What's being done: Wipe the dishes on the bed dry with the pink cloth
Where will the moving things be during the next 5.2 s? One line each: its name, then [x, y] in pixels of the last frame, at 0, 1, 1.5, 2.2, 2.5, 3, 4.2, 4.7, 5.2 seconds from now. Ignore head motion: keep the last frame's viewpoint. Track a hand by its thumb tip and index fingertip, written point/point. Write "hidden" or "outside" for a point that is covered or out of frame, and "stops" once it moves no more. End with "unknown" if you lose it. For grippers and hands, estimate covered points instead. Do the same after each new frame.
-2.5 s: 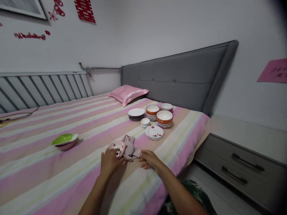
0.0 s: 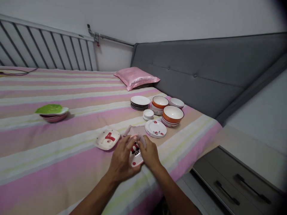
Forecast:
pink cloth: [137, 131] [142, 171] [136, 166] [128, 143] [122, 147] [124, 147] [140, 148] [141, 143] [137, 157]
pink square cat dish: [136, 155] [133, 145] [125, 144] [120, 149] [121, 148] [118, 145] [126, 147] [134, 151] [129, 149]
right hand: [138, 141]/[137, 141] [135, 141]/[135, 143] [139, 140]/[133, 142] [120, 160]/[119, 141] [121, 162]/[120, 143] [117, 164]/[111, 154] [146, 137]/[140, 136] [143, 139]/[137, 135] [132, 149]/[131, 143]

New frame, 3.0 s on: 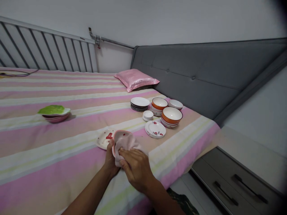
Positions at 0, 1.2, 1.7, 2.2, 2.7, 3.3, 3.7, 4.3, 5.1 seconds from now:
pink cloth: [128, 145] [142, 147] [144, 141] [140, 155] [135, 154] [136, 148] [137, 149] [138, 149] [138, 167]
pink square cat dish: [122, 143] [130, 145] [137, 149] [132, 147] [127, 145] [128, 146] [130, 151] [128, 156] [129, 148]
left hand: [115, 138]/[126, 142] [140, 160]/[128, 131] [139, 161]/[138, 137] unknown
right hand: [122, 161]/[116, 152] [148, 136]/[143, 136] [146, 138]/[140, 135] [136, 147]/[134, 142] [139, 144]/[130, 149] [133, 150]/[142, 144] [138, 146]/[139, 149] [138, 145]/[139, 146] [133, 145]/[131, 145]

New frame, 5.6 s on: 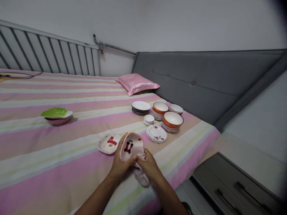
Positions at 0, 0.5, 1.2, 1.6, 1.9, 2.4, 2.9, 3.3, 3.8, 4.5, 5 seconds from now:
pink cloth: [141, 172] [142, 160] [146, 172] [144, 174] [144, 165] [143, 158] [145, 169] [142, 173] [143, 163] [141, 152] [150, 157]
pink square cat dish: [132, 148] [134, 154] [137, 152] [134, 150] [136, 154] [132, 160] [137, 153] [133, 150] [133, 158] [132, 159] [129, 155]
left hand: [135, 154]/[127, 136] [139, 161]/[135, 139] [143, 170]/[137, 141] [142, 169]/[134, 139] [142, 171]/[136, 141] [127, 153]/[138, 145] [143, 170]/[140, 146] [137, 166]/[133, 140] [130, 158]/[135, 145] [128, 148]/[134, 148] [122, 144]/[128, 145]
right hand: [133, 155]/[136, 150] [139, 149]/[144, 147] [140, 150]/[138, 155] [137, 155]/[133, 149] [135, 159]/[136, 152] [136, 155]/[139, 147] [138, 149]/[138, 150] [134, 160]/[134, 148] [135, 159]/[139, 150] [139, 147]/[142, 145] [163, 139]/[163, 141]

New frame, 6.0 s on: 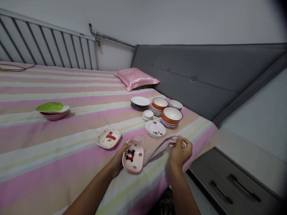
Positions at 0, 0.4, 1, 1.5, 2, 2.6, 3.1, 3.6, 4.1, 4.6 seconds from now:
pink cloth: [157, 148] [146, 134] [150, 139] [150, 143] [144, 144] [131, 146] [128, 145] [123, 142] [129, 146] [125, 142]
pink square cat dish: [133, 156] [113, 142] [129, 152] [128, 148] [132, 150] [128, 152] [128, 155] [130, 157] [130, 155] [130, 157]
left hand: [131, 144]/[137, 148] [109, 139]/[113, 133] [122, 145]/[126, 137] [122, 140]/[127, 138] [129, 141]/[134, 140] [126, 139]/[130, 143] [128, 139]/[130, 142] [130, 141]/[136, 142] [128, 141]/[131, 144] [131, 141]/[134, 145]
right hand: [180, 135]/[181, 139] [164, 135]/[167, 136] [166, 136]/[168, 133] [161, 137]/[163, 134] [147, 143]/[148, 138] [132, 155]/[129, 154] [130, 155]/[124, 148] [136, 153]/[131, 149] [130, 157]/[125, 159] [135, 146]/[130, 145]

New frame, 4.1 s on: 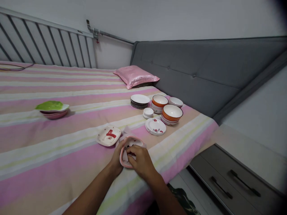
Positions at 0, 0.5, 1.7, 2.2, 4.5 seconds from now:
pink cloth: [129, 143] [125, 139] [125, 142] [126, 142] hidden
pink square cat dish: [130, 152] [130, 155] [134, 161] [133, 160] [125, 149]
left hand: [128, 138]/[130, 142] [131, 138]/[134, 142] [134, 142]/[139, 144] [133, 141]/[136, 144] [132, 159]/[122, 137]
right hand: [130, 155]/[124, 156] [134, 143]/[130, 143] [138, 144]/[131, 138] [139, 143]/[131, 136] unknown

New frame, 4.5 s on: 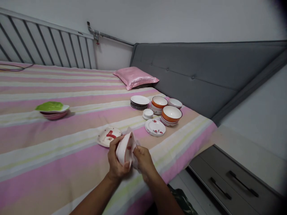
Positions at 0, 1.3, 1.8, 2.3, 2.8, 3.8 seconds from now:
pink cloth: hidden [128, 139] [127, 136] [145, 141] [144, 147] [130, 132]
pink square cat dish: [126, 150] [139, 155] [138, 149] [134, 142] [136, 140] [137, 151]
left hand: [133, 160]/[123, 138] [138, 145]/[142, 149] [137, 143]/[139, 145] [133, 140]/[134, 135] [134, 141]/[134, 134] [124, 138]/[145, 151]

